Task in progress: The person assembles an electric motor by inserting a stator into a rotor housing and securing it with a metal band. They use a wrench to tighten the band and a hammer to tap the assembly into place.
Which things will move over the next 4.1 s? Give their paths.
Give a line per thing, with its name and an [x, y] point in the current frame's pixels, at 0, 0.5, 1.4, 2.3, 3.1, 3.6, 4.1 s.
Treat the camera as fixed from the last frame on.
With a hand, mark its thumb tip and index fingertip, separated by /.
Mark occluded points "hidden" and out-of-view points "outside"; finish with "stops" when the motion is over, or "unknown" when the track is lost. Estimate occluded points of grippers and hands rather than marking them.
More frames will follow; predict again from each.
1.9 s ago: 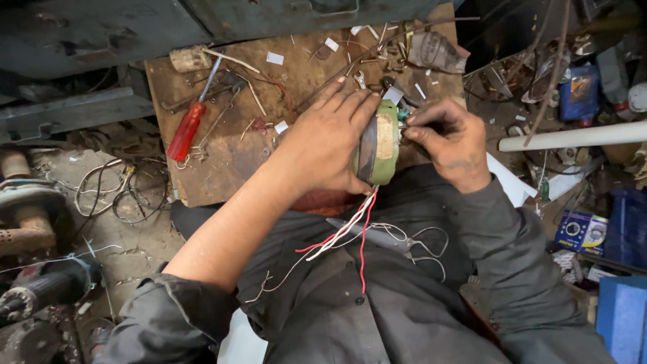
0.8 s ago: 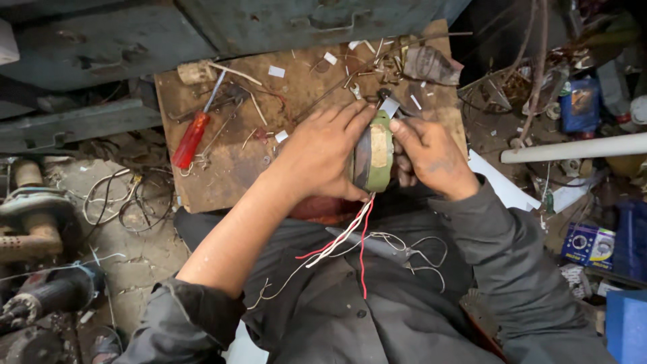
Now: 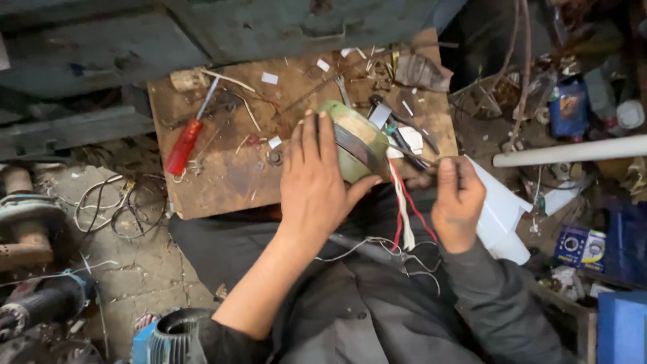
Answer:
green electric motor with wires: [354, 142] [356, 142] [347, 130] [355, 131] [362, 146] [378, 158] [404, 164]
long thin metal bolt: [414, 156] [416, 145] [389, 142] [395, 131] hidden hidden hidden
left hand: [376, 182]/[326, 109] [326, 174]/[354, 90] [349, 148]/[311, 90] [361, 155]/[319, 92] [377, 185]/[319, 147] [365, 193]/[339, 166] [411, 217]/[396, 186]
right hand: [446, 158]/[433, 167] [444, 158]/[439, 154] [411, 160]/[421, 155] [405, 147]/[407, 138] [395, 153]/[398, 160] [432, 169]/[431, 165] [467, 151]/[453, 145]

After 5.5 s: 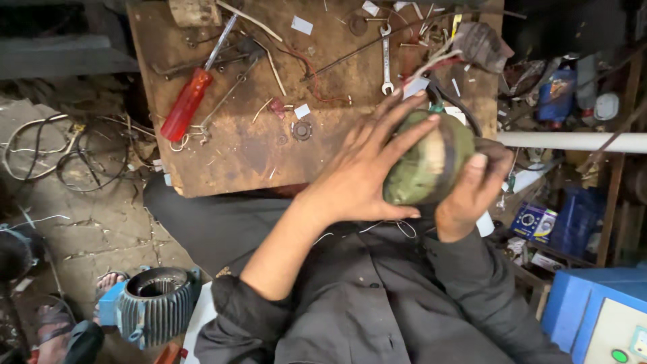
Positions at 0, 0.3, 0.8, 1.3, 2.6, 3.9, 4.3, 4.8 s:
green electric motor with wires: [429, 159] [401, 152] [404, 154] [394, 145] [396, 144] [393, 147] [392, 145] [420, 151]
long thin metal bolt: hidden hidden [449, 97] hidden [445, 119] [445, 119] [455, 116] [470, 113]
pliers with black and green handles: [442, 102] [442, 102] [442, 102] [426, 104] [393, 227] [524, 134] [447, 125] hidden
left hand: [411, 217]/[429, 120] [389, 212]/[410, 126] [396, 201]/[437, 116] [386, 193]/[401, 105] [397, 195]/[380, 128] [397, 193]/[378, 128] [402, 195]/[351, 120] [419, 204]/[410, 124]
right hand: [479, 158]/[475, 152] [429, 146]/[441, 134] [470, 130]/[478, 106] [431, 143]/[438, 106] [396, 251]/[392, 240] [482, 174]/[509, 108] [443, 148]/[457, 108] [480, 115]/[466, 107]

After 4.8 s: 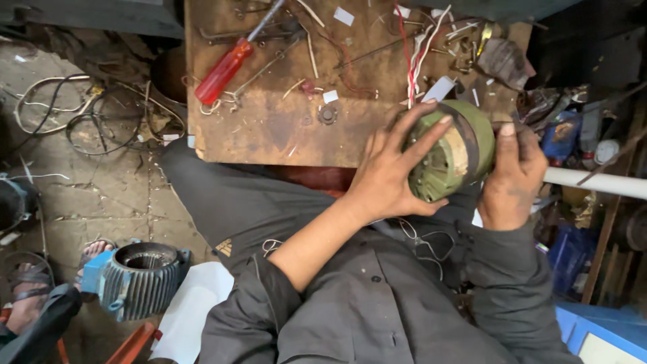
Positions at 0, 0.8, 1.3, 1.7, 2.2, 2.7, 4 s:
green electric motor with wires: [449, 150] [468, 152] [468, 151] [468, 150] [473, 152] [470, 155] [467, 152]
left hand: [437, 203]/[448, 121] [469, 204]/[481, 114] [468, 200]/[479, 107] [460, 202]/[478, 112] [462, 207]/[481, 115] [460, 207]/[487, 120] [446, 207]/[472, 113]
right hand: [507, 127]/[494, 119] [533, 137]/[499, 129] [531, 142]/[505, 140] [531, 136]/[506, 141] [528, 135]/[503, 146] [531, 142]/[503, 141] [535, 150]/[516, 158]

